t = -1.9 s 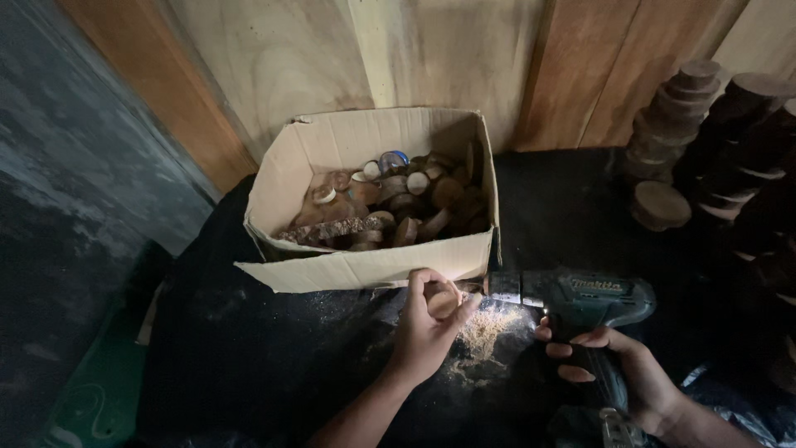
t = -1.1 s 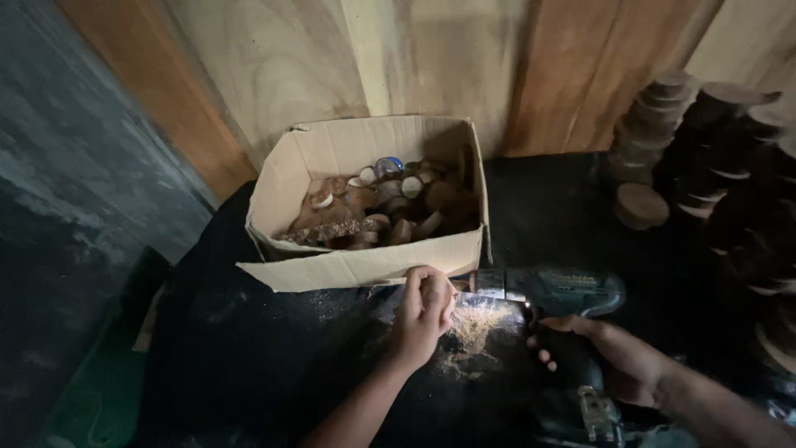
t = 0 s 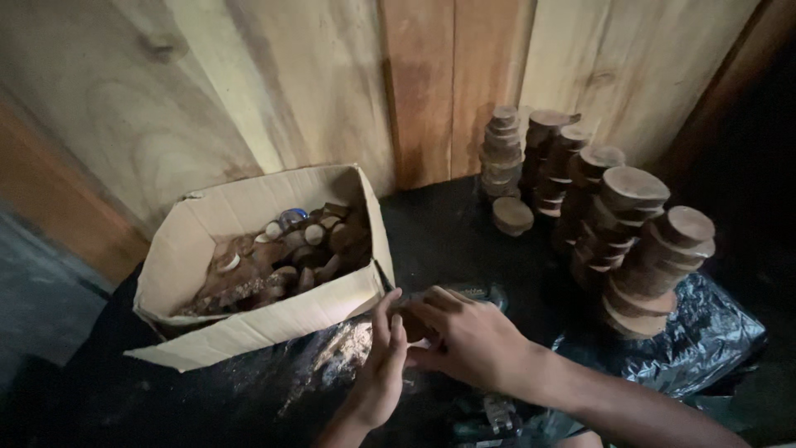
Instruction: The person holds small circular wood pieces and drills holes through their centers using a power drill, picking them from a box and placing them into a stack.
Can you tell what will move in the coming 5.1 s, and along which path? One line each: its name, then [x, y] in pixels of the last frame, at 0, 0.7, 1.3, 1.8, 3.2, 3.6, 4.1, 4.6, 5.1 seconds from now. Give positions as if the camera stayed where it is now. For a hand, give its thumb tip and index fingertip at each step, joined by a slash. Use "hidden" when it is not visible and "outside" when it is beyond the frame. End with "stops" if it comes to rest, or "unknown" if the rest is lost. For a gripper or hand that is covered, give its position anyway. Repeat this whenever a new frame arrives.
small round wood disc: [414, 327] [504, 211] hidden hidden hidden hidden hidden hidden [508, 211]
small round wood disc: hidden hidden hidden hidden hidden hidden [234, 250] [263, 233] [343, 332]
left hand: [397, 322]/[398, 292] [399, 342]/[384, 291] [390, 332]/[376, 295] [378, 315]/[374, 297] [242, 252]/[232, 262] [262, 264]/[240, 250] [247, 250]/[234, 256] [282, 204]/[286, 223] [329, 300]/[356, 330]
right hand: [404, 359]/[399, 309] [497, 220]/[489, 224] [502, 212]/[514, 211] [469, 233]/[477, 225] [483, 251]/[476, 247] [492, 238]/[489, 232] [490, 241]/[487, 236] [483, 233]/[480, 233] [485, 352]/[508, 380]

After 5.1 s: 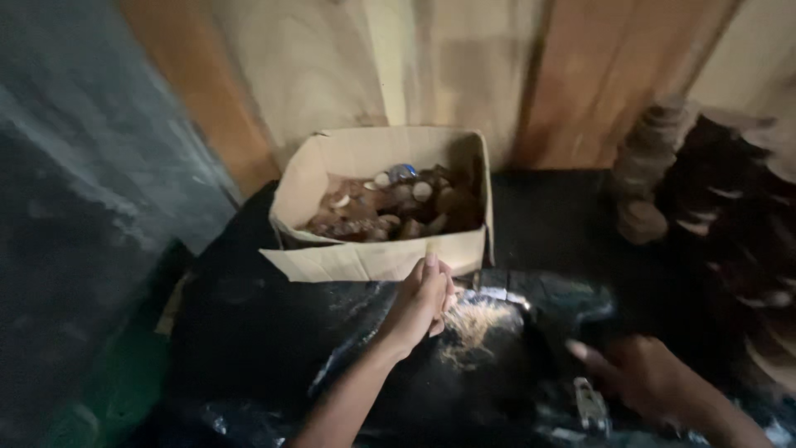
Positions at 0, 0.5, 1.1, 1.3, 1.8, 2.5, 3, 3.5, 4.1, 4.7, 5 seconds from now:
teal Makita cordless drill: [560, 310] [560, 310] [562, 310] [565, 313] [563, 312] [640, 291] [589, 300] [572, 305] stops
small round wood disc: [439, 285] [444, 301] [439, 288] [443, 294] [437, 293] [438, 288] [452, 300] stops
left hand: [434, 251]/[450, 287] [454, 271]/[462, 292] [459, 294]/[451, 276] [463, 316]/[460, 290] [457, 315]/[452, 282] [460, 300]/[456, 281] [434, 275]/[472, 283] [432, 276]/[469, 302] [440, 273]/[463, 309] [444, 277]/[459, 296] [436, 275]/[465, 308]
right hand: [574, 349]/[592, 384] [589, 347]/[592, 370] [572, 326]/[545, 336] [560, 317]/[540, 341] [554, 324]/[550, 339] [646, 316]/[595, 303] [567, 329]/[542, 320] [566, 334]/[538, 334] [557, 321]/[537, 328] stops

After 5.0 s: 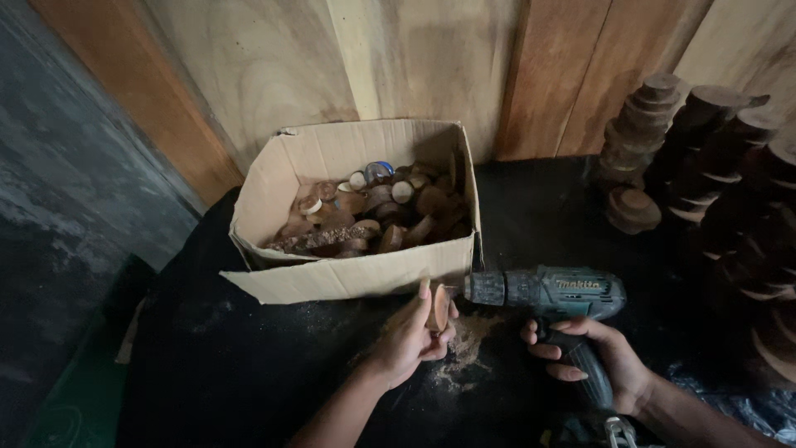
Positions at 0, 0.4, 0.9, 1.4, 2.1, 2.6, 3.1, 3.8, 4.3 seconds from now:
left hand: [423, 285]/[457, 318] [430, 290]/[449, 308] [457, 317]/[448, 313] [452, 321]/[459, 293] [445, 322]/[455, 285] [457, 325]/[453, 285] [449, 320]/[460, 288] [443, 315]/[457, 298] [451, 319]/[452, 283]

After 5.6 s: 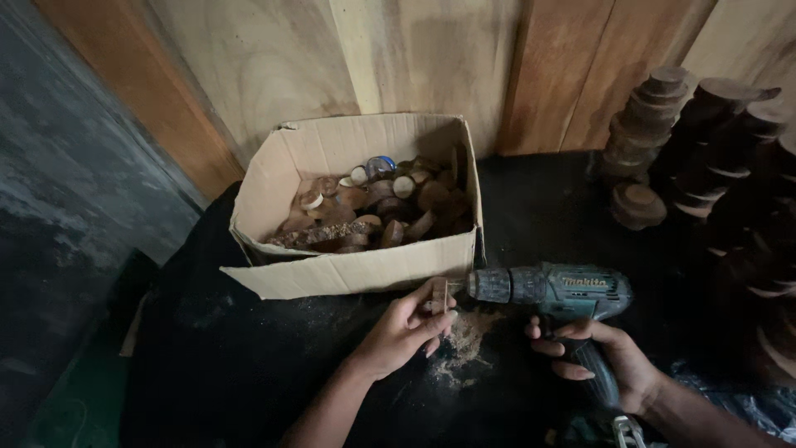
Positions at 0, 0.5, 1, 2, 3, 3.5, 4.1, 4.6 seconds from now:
left hand: [452, 316]/[458, 307] [452, 318]/[458, 308] [452, 318]/[457, 307] [452, 324]/[452, 292] [453, 328]/[453, 294] [454, 329]/[455, 306] [453, 326]/[457, 285] [453, 325]/[455, 300]
right hand: [562, 332]/[535, 328] [570, 306]/[540, 328] [564, 312]/[538, 329] [560, 323]/[538, 332] [560, 325]/[538, 333] [560, 322]/[538, 327] [557, 325]/[542, 332] [557, 327]/[542, 337]

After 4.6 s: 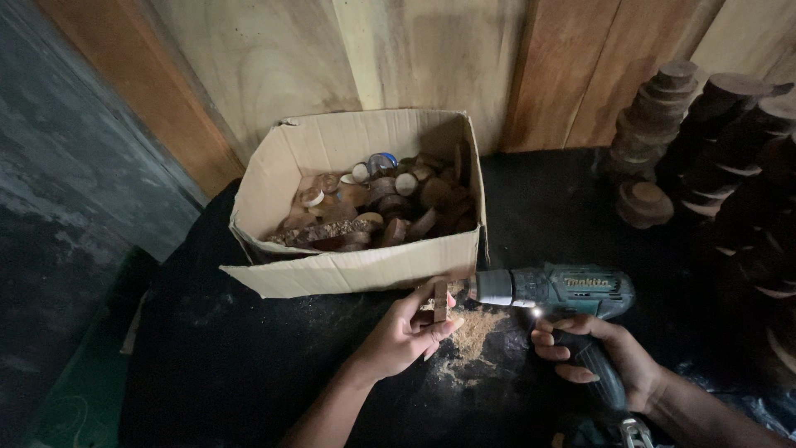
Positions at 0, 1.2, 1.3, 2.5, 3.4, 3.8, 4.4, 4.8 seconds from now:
left hand: [456, 324]/[459, 299] [456, 328]/[457, 286] [456, 328]/[459, 285] [455, 331]/[457, 282] [457, 331]/[460, 286] [458, 334]/[456, 284] [461, 334]/[461, 294] [461, 337]/[462, 295]

